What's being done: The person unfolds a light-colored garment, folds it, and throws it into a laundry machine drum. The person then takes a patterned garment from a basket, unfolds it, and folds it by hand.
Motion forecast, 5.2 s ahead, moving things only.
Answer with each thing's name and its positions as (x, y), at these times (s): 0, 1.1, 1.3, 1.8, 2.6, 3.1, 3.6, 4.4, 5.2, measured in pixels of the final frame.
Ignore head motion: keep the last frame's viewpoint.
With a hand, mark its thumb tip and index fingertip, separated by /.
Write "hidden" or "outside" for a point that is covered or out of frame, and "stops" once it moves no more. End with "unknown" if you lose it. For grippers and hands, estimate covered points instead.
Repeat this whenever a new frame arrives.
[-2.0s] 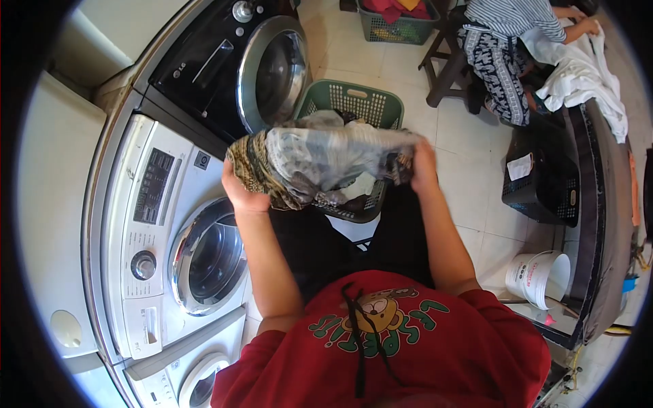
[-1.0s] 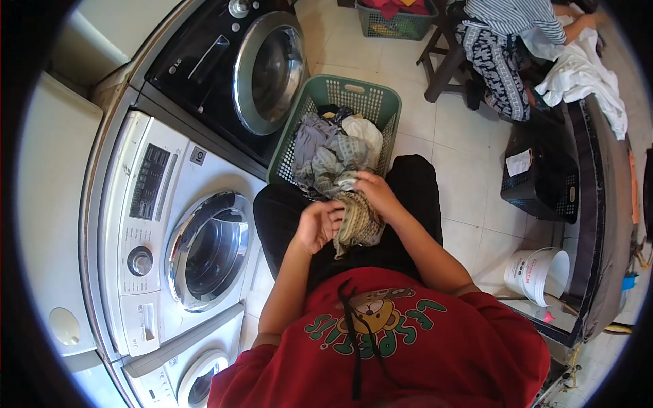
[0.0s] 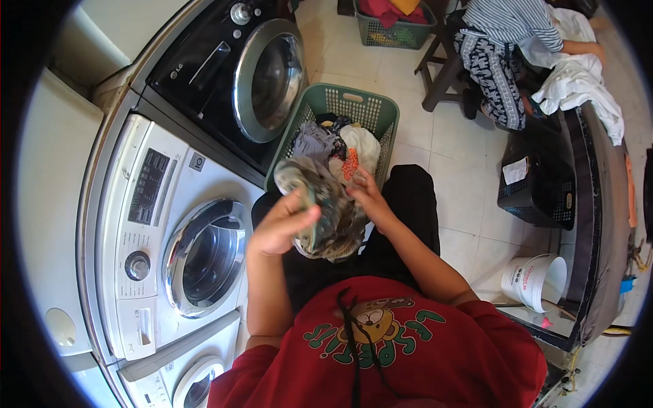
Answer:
olive and beige patterned garment: (324, 209) (315, 207) (315, 221) (295, 172) (324, 185) (317, 181) (322, 181) (341, 198) (319, 173)
left hand: (312, 208)/(314, 204) (283, 190)/(289, 187) (282, 231)/(291, 222) (207, 182)/(220, 170) (317, 189)/(327, 184) (272, 184)/(276, 162) (289, 190)/(266, 170) (328, 196)/(330, 183) (290, 183)/(298, 176)
right hand: (354, 187)/(354, 177) (355, 224)/(345, 209) (360, 188)/(363, 186) (408, 132)/(403, 131) (327, 221)/(330, 186) (367, 162)/(360, 145) (371, 167)/(370, 144) (340, 189)/(340, 173) (346, 108)/(347, 96)

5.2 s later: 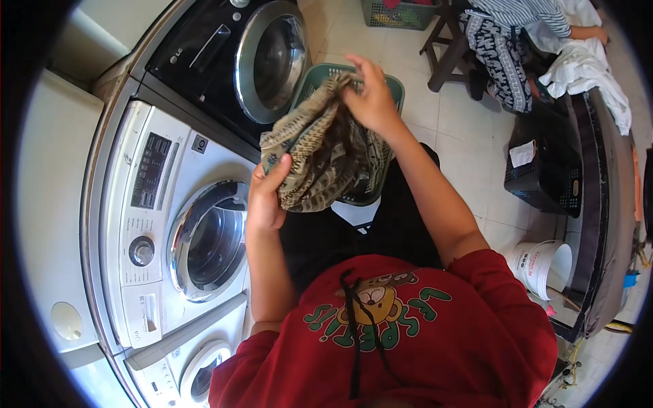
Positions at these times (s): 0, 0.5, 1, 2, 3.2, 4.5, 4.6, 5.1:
olive and beige patterned garment: (321, 148) (357, 178) (323, 174) (375, 149) (340, 169) (334, 123) (327, 125) (352, 175)
left hand: (292, 158)/(300, 151) (375, 199)/(374, 206) (293, 158)/(305, 151) (360, 193)/(363, 167) (282, 171)/(283, 170) (262, 94)/(276, 93) (257, 95)/(272, 91) (345, 178)/(348, 174)
right hand: (349, 83)/(350, 71) (327, 181)/(317, 178) (350, 159)/(326, 167) (370, 123)/(361, 118) (359, 172)/(349, 185) (418, 68)/(429, 69) (408, 79)/(416, 75) (374, 146)/(366, 129)

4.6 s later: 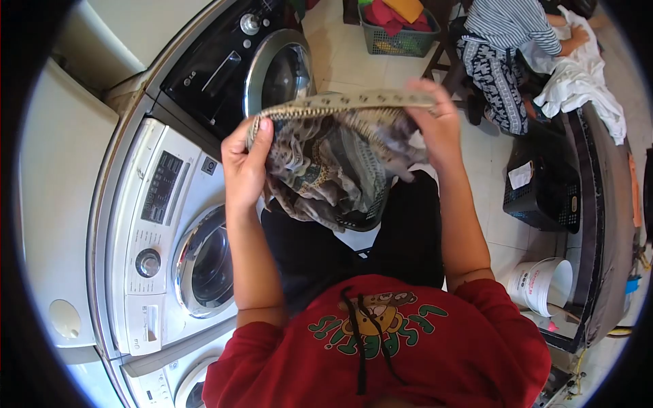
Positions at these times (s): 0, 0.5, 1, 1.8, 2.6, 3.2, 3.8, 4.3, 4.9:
olive and beige patterned garment: (332, 155) (353, 200) (360, 203) (359, 202) (357, 206) (352, 207) (352, 209) (354, 212) (368, 199)
left hand: (270, 126)/(283, 123) (347, 203)/(350, 200) (332, 203)/(337, 206) (341, 212)/(338, 208) (331, 203)/(332, 198) (327, 199)/(327, 195) (334, 218)/(334, 212) (332, 208)/(335, 205) (318, 205)/(316, 207)
right hand: (404, 112)/(412, 109) (374, 175)/(367, 158) (386, 166)/(376, 149) (373, 180)/(369, 179) (378, 192)/(376, 181) (383, 181)/(386, 172) (373, 205)/(379, 194) (377, 208)/(377, 196) (408, 170)/(405, 164)

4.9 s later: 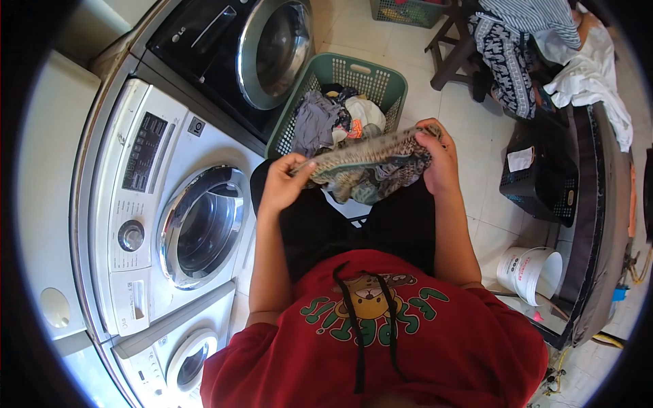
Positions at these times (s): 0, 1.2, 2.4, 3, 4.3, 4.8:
olive and beige patterned garment: (369, 165) (358, 168) (366, 134) (386, 146) (401, 135) (407, 131)
left hand: (313, 169)/(311, 172) (320, 181)/(325, 180) (294, 132)/(294, 134) (275, 135)/(291, 131) (362, 198)/(355, 180) (353, 186)/(356, 187)
right hand: (417, 138)/(414, 130) (379, 153)/(379, 145) (431, 96)/(415, 90) (488, 102)/(470, 91) (473, 85)/(450, 74) (477, 85)/(455, 72)

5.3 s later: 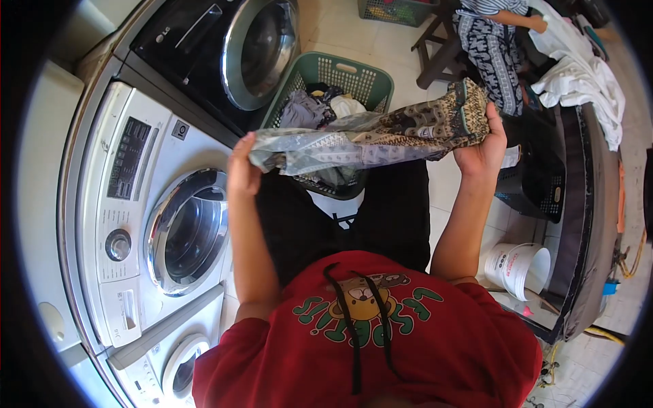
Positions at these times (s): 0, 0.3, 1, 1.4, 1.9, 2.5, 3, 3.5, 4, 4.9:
olive and beige patterned garment: (375, 138) (365, 135) (368, 158) (351, 153) (332, 156) (344, 162) (352, 156) (359, 153) (357, 155) (299, 155)
left hand: (252, 138)/(263, 136) (267, 150)/(279, 140) (266, 161)/(277, 158) (224, 147)/(239, 142) (190, 154)/(204, 148) (317, 160)/(326, 154) (318, 175)/(314, 150) (310, 175)/(298, 158) (328, 165)/(301, 124) (195, 145)/(208, 131)
right hand: (489, 105)/(472, 91) (464, 99)/(448, 85) (466, 116)/(452, 104) (465, 118)/(451, 107) (465, 122)/(450, 109) (368, 151)/(367, 131) (368, 139)/(366, 129) (440, 97)/(424, 99) (385, 125)/(373, 123) (400, 122)/(401, 113)

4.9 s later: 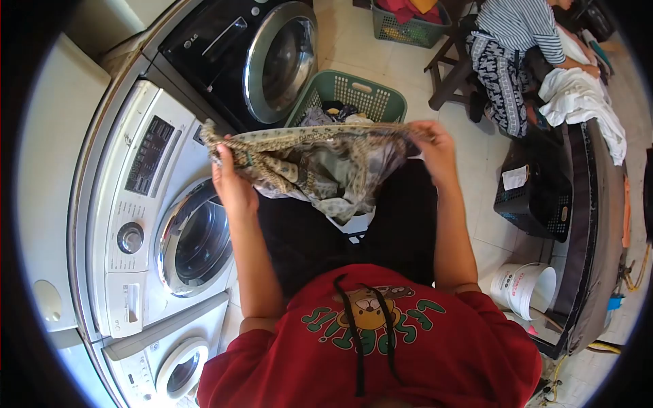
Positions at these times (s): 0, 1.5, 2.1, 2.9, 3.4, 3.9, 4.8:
olive and beige patterned garment: (318, 165) (367, 184) (362, 189) (363, 186) (349, 169) (382, 154) (371, 140)
left hand: (221, 148)/(233, 137) (345, 197)/(340, 198) (335, 197)/(333, 190) (321, 194)/(320, 190) (315, 153)/(319, 140) (326, 182)/(320, 162) (259, 161)/(265, 152)
right hand: (413, 139)/(414, 130) (391, 173)/(393, 157) (379, 182)/(382, 172) (376, 178)/(375, 164) (379, 154)/(380, 130) (416, 120)/(416, 108) (469, 79)/(461, 76)

